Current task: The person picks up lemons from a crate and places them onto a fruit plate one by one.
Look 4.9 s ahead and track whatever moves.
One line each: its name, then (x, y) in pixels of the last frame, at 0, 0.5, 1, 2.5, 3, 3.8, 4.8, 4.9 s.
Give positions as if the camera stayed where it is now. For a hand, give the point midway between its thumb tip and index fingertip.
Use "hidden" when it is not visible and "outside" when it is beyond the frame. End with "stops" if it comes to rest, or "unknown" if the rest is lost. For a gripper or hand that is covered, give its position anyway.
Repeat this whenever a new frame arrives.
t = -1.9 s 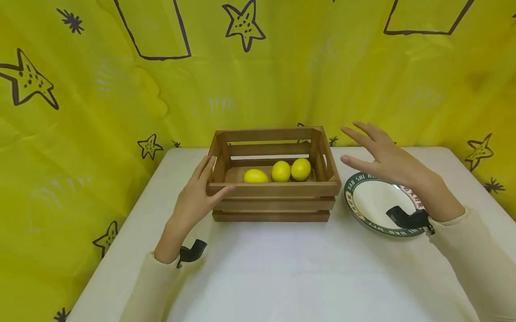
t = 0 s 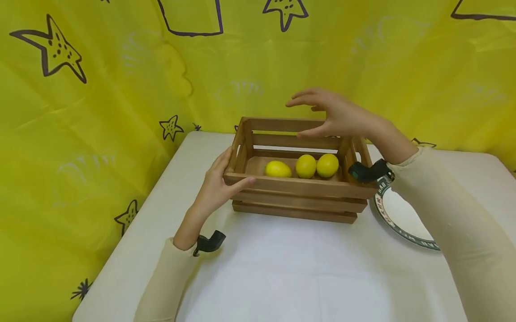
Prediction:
yellow lemon: (278, 170) (278, 170) (278, 170) (273, 170) (277, 171) (281, 172) (283, 156) (285, 154)
right hand: (299, 121) (281, 134) (269, 155) (271, 173) (282, 178) (286, 178) (285, 163) (287, 160)

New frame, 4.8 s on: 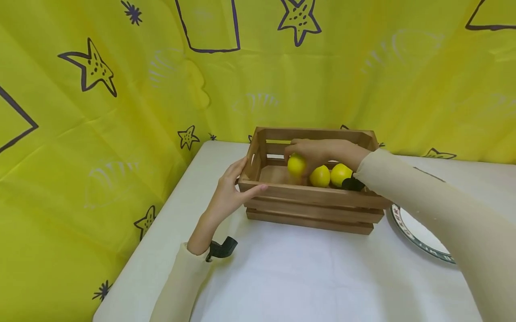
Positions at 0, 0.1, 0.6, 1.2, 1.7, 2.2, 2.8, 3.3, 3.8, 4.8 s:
yellow lemon: (297, 165) (298, 162) (308, 156) (333, 152) (366, 143) (412, 144) (453, 155) (451, 179) (448, 196) (454, 207)
right hand: (299, 171) (300, 168) (306, 160) (324, 155) (345, 146) (380, 148) (414, 161) (421, 182) (421, 198) (416, 204)

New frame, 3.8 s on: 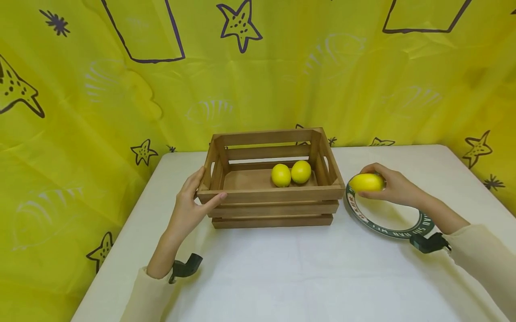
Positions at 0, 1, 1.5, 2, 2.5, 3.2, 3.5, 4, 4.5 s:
yellow lemon: (367, 183) (369, 193) (355, 188) stops
right hand: (366, 185) (363, 191) (365, 185) (364, 174) (354, 157) (331, 147) (316, 152) (298, 160) (296, 173)

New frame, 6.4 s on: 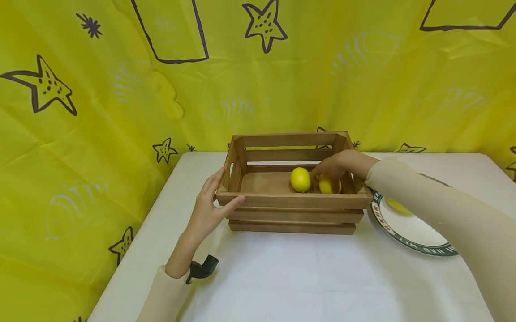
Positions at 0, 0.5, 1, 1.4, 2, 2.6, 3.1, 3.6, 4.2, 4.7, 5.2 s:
yellow lemon: (327, 185) (327, 187) (322, 188) (323, 194) (327, 198) (323, 194) (323, 180) (340, 171) (375, 167) (411, 185) (417, 207)
right hand: (331, 191) (333, 196) (326, 196) (326, 200) (333, 209) (325, 203) (323, 184) (342, 174) (379, 172) (414, 191) (420, 210)

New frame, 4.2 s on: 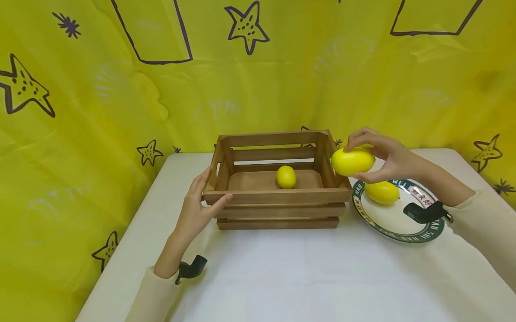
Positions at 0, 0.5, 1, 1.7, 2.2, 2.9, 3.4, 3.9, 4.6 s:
yellow lemon: (352, 161) (385, 178) (392, 198) (388, 209) (386, 208) (382, 201) stops
right hand: (357, 166) (389, 184) (396, 201) (389, 213) (393, 210) (393, 202) (379, 200) (357, 185) (316, 165)

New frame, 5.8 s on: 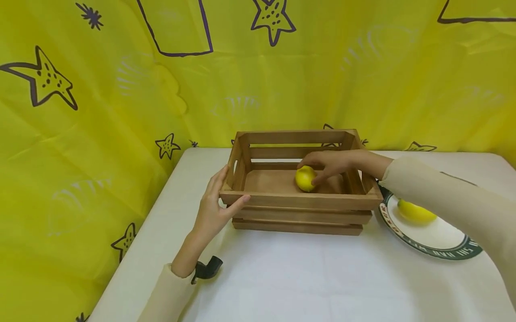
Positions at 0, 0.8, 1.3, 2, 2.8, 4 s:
yellow lemon: (306, 178) (311, 181) (314, 183) (323, 191) (316, 182) (318, 170)
right hand: (309, 177) (313, 183) (318, 187) (323, 199) (315, 189) (311, 174)

